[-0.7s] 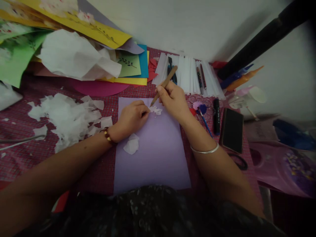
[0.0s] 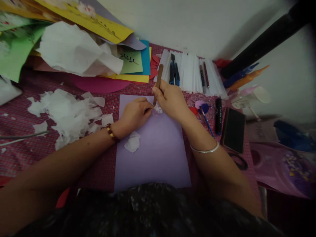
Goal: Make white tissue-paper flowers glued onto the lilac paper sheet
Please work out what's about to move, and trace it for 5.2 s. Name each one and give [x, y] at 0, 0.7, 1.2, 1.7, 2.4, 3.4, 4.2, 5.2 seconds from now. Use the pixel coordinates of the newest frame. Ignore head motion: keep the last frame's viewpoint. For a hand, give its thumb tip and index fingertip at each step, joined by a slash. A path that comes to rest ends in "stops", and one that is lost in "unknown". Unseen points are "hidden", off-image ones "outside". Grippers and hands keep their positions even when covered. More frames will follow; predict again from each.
flat wooden stick: [158, 86] [148, 88] [178, 79] [176, 113] [174, 115] [169, 113] [144, 92] [187, 112]
small white tissue piece: hidden hidden hidden [133, 141] [147, 104] [151, 111] [153, 111] hidden
left hand: [150, 109]/[152, 112] [144, 106]/[150, 104] [143, 106]/[147, 104] [130, 135]/[133, 135] [144, 107]/[147, 102] [147, 107]/[153, 108] [148, 98]/[150, 98] [135, 145]/[142, 142]
right hand: [153, 87]/[152, 89] [144, 90]/[150, 95] [170, 75]/[170, 86] [171, 110]/[170, 115] [168, 115]/[164, 114] [162, 115]/[158, 113] [144, 95]/[146, 98] [180, 111]/[178, 114]

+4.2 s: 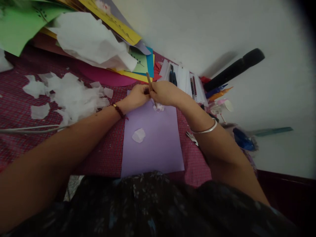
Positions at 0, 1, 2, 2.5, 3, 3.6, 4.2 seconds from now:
flat wooden stick: [152, 90] [185, 110] [184, 105] [187, 109] [184, 107] [184, 109] [186, 109]
left hand: [153, 96]/[155, 96] [141, 134]/[147, 133] [146, 128]/[146, 127] [143, 128]/[141, 127] [144, 123]/[143, 122] stops
right hand: [151, 93]/[151, 96] [181, 109]/[178, 112] [182, 102]/[178, 104] [183, 105]/[181, 108] [179, 104]/[177, 105] [179, 108]/[177, 109] [180, 107]/[176, 108]

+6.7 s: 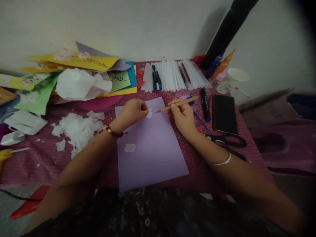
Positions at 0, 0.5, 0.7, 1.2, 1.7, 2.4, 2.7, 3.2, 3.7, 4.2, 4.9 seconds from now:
flat wooden stick: [178, 104] [167, 108] [166, 108] [160, 112] [169, 111] [165, 110] [163, 113] [165, 109] stops
left hand: [146, 111]/[146, 114] [147, 110]/[148, 112] [146, 106]/[148, 104] [135, 127]/[136, 128] [132, 146]/[137, 141] [132, 132]/[131, 132] [133, 141]/[136, 139] [132, 147]/[137, 142] [130, 142]/[129, 143] [134, 145]/[131, 147] [136, 140]/[140, 137]
right hand: [169, 102]/[169, 106] [160, 109]/[157, 110] [159, 109]/[156, 110] [155, 113]/[150, 113] [161, 111]/[158, 112] [159, 112]/[155, 112] [156, 114]/[151, 114] [157, 111]/[154, 112] stops

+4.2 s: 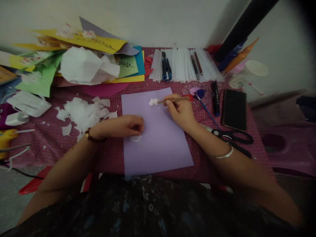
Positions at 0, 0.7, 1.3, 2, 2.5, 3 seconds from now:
small white tissue piece: [136, 138] [136, 138] [138, 133] [154, 102] stops
left hand: [140, 134]/[138, 136] [143, 129]/[146, 127] [141, 133]/[137, 132] [150, 105]/[158, 96] [151, 104]/[158, 96] [144, 105]/[144, 104]
right hand: [167, 101]/[163, 102] [168, 100]/[163, 101] [168, 101]/[163, 102] [173, 97]/[166, 99] [166, 102]/[160, 102] [166, 101]/[161, 102]

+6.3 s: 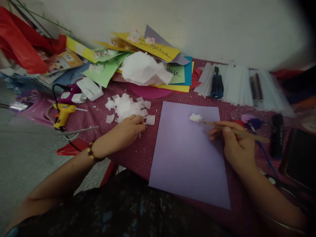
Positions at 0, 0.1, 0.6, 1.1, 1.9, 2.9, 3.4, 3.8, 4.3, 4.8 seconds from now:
flat wooden stick: [235, 130] [234, 131] [217, 145] [214, 144] [228, 126] [243, 128] [225, 128] [208, 136] [238, 129] [237, 131]
small white tissue piece: [141, 133] [141, 133] [202, 145] [201, 140] [188, 113] [198, 119] [198, 119] [198, 118] hidden hidden
left hand: [138, 131]/[142, 134] [139, 130]/[141, 134] [202, 145]/[196, 141] [203, 141]/[200, 137] [186, 113]/[185, 107] [195, 118]/[195, 117] [195, 111]/[192, 109] [191, 107]/[189, 107] [153, 110]/[151, 112] [156, 115]/[154, 119]
right hand: [224, 127]/[215, 124] [224, 127]/[216, 124] [202, 145]/[205, 145] [202, 141]/[204, 144] [217, 122]/[206, 122] [235, 121]/[222, 122] [215, 125]/[206, 124] [204, 132]/[194, 131] [232, 123]/[222, 125] [224, 127]/[219, 128]

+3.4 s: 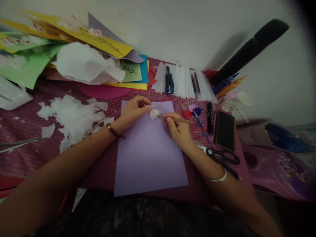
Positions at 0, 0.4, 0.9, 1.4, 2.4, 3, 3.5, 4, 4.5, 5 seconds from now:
flat wooden stick: [175, 119] [165, 129] [184, 118] [182, 120] [185, 118] [170, 128] [161, 133] [182, 118] [178, 125] [166, 131]
left hand: [151, 108]/[150, 106] [148, 105]/[146, 104] [104, 113]/[103, 114] [110, 117]/[110, 122] [153, 119]/[152, 120] [152, 111]/[150, 112] stops
right hand: [168, 118]/[162, 118] [161, 126]/[154, 126] [179, 114]/[173, 117] [173, 118]/[170, 120] [179, 114]/[175, 116] [164, 126]/[158, 126] [160, 132]/[155, 132] [176, 115]/[173, 116] [170, 123]/[166, 124] [164, 130]/[157, 129]

